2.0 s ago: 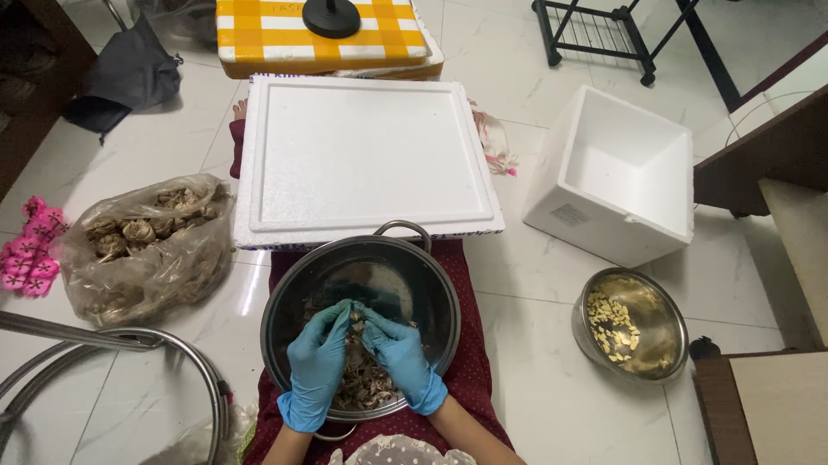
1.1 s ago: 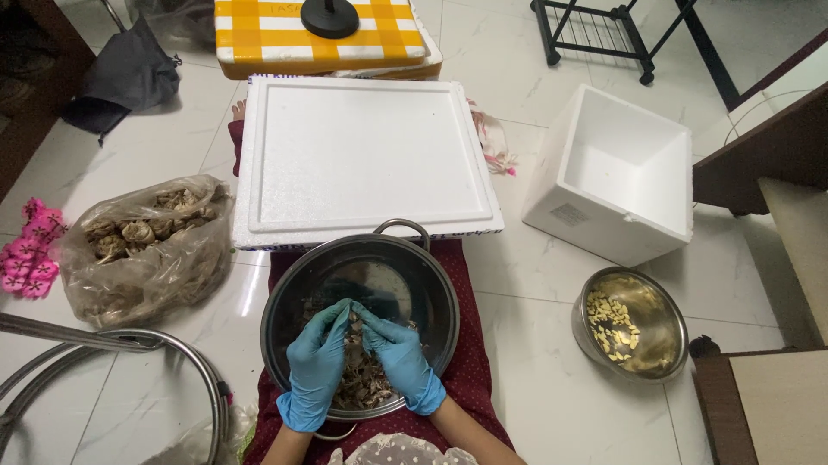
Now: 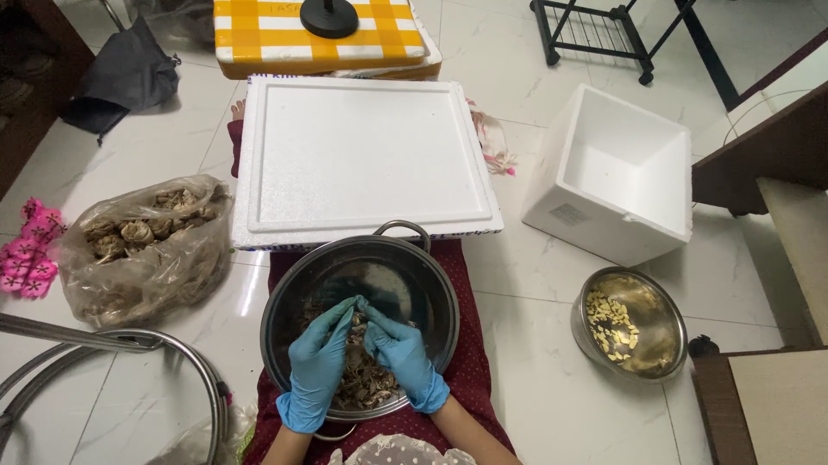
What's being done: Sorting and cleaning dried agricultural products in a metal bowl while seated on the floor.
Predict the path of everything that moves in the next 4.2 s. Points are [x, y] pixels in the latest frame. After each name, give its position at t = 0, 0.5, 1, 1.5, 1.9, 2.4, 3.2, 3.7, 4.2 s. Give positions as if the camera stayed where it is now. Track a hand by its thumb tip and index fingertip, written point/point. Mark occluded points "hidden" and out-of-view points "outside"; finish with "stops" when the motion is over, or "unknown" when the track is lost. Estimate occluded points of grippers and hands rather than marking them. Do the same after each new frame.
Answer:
small garlic clove: [357, 314] [358, 312] [357, 313] [354, 313] [355, 313] [357, 315] [355, 313] [355, 311] [339, 314]
left hand: [351, 321]/[349, 301] [353, 323]/[352, 302] [351, 323]/[350, 304] [349, 321]/[346, 303] [349, 321]/[347, 304] [351, 321]/[353, 303] [360, 319]/[354, 297] [347, 314]/[352, 303] [327, 311]/[327, 303]

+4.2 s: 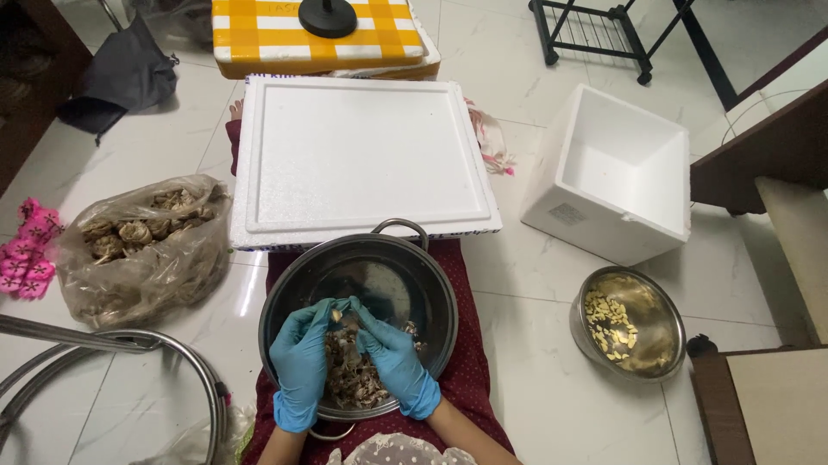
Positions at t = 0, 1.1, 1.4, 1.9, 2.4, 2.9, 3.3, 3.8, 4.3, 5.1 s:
left hand: [325, 311]/[325, 303] [337, 322]/[334, 312] [337, 322]/[333, 311] [339, 320]/[335, 311] [336, 319]/[333, 311] [336, 317]/[333, 311] [336, 319]/[333, 311] [337, 320]/[334, 313] [340, 320]/[336, 312] [341, 319]/[342, 307]
right hand: [359, 335]/[354, 302] [355, 340]/[350, 310] [355, 339]/[349, 311] [354, 342]/[347, 316] [352, 344]/[344, 318] [348, 348]/[343, 320] [353, 345]/[346, 317] [355, 341]/[347, 315] [364, 329]/[352, 308] [364, 330]/[351, 304]

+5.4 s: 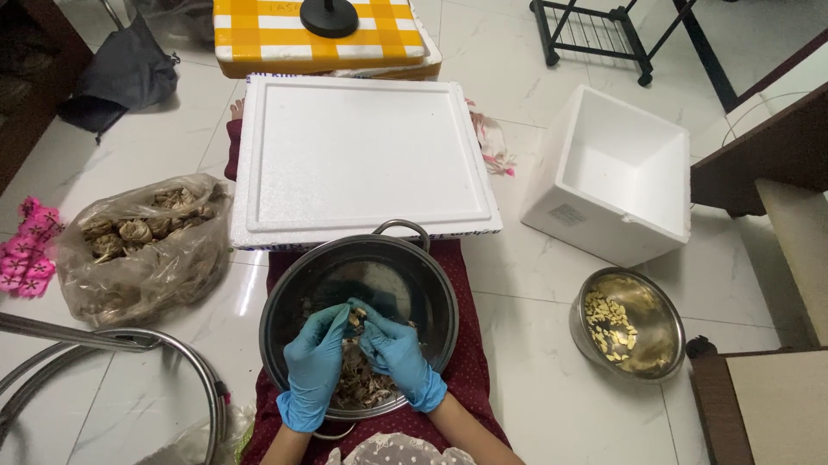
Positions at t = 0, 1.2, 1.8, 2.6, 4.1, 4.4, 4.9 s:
small garlic clove: [357, 315] [350, 323] stops
left hand: [343, 319]/[343, 308] [345, 313]/[351, 326] [339, 311]/[342, 315] stops
right hand: [367, 326]/[355, 301] [355, 340]/[349, 310] [358, 333]/[355, 300] [354, 340]/[343, 310] [357, 340]/[348, 313] [354, 342]/[345, 314] [358, 336]/[349, 310]

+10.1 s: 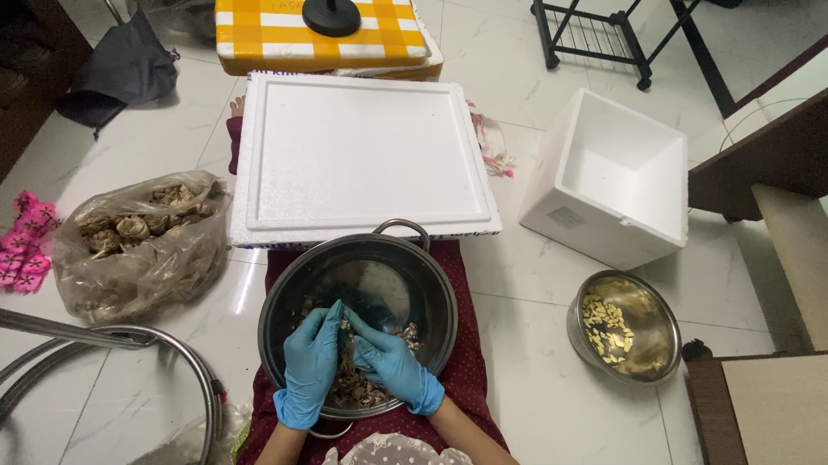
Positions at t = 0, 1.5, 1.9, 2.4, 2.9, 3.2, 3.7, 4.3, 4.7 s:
left hand: [336, 313]/[344, 322] [342, 313]/[348, 313] [343, 313]/[350, 317] [342, 315]/[346, 312] [345, 317]/[345, 309] [345, 317]/[348, 312] [352, 321]/[349, 316] [345, 319]/[349, 322] [342, 318]/[346, 319]
right hand: [356, 342]/[345, 309] [363, 330]/[347, 307] [357, 339]/[347, 304] [358, 338]/[346, 306] [360, 333]/[346, 306] stops

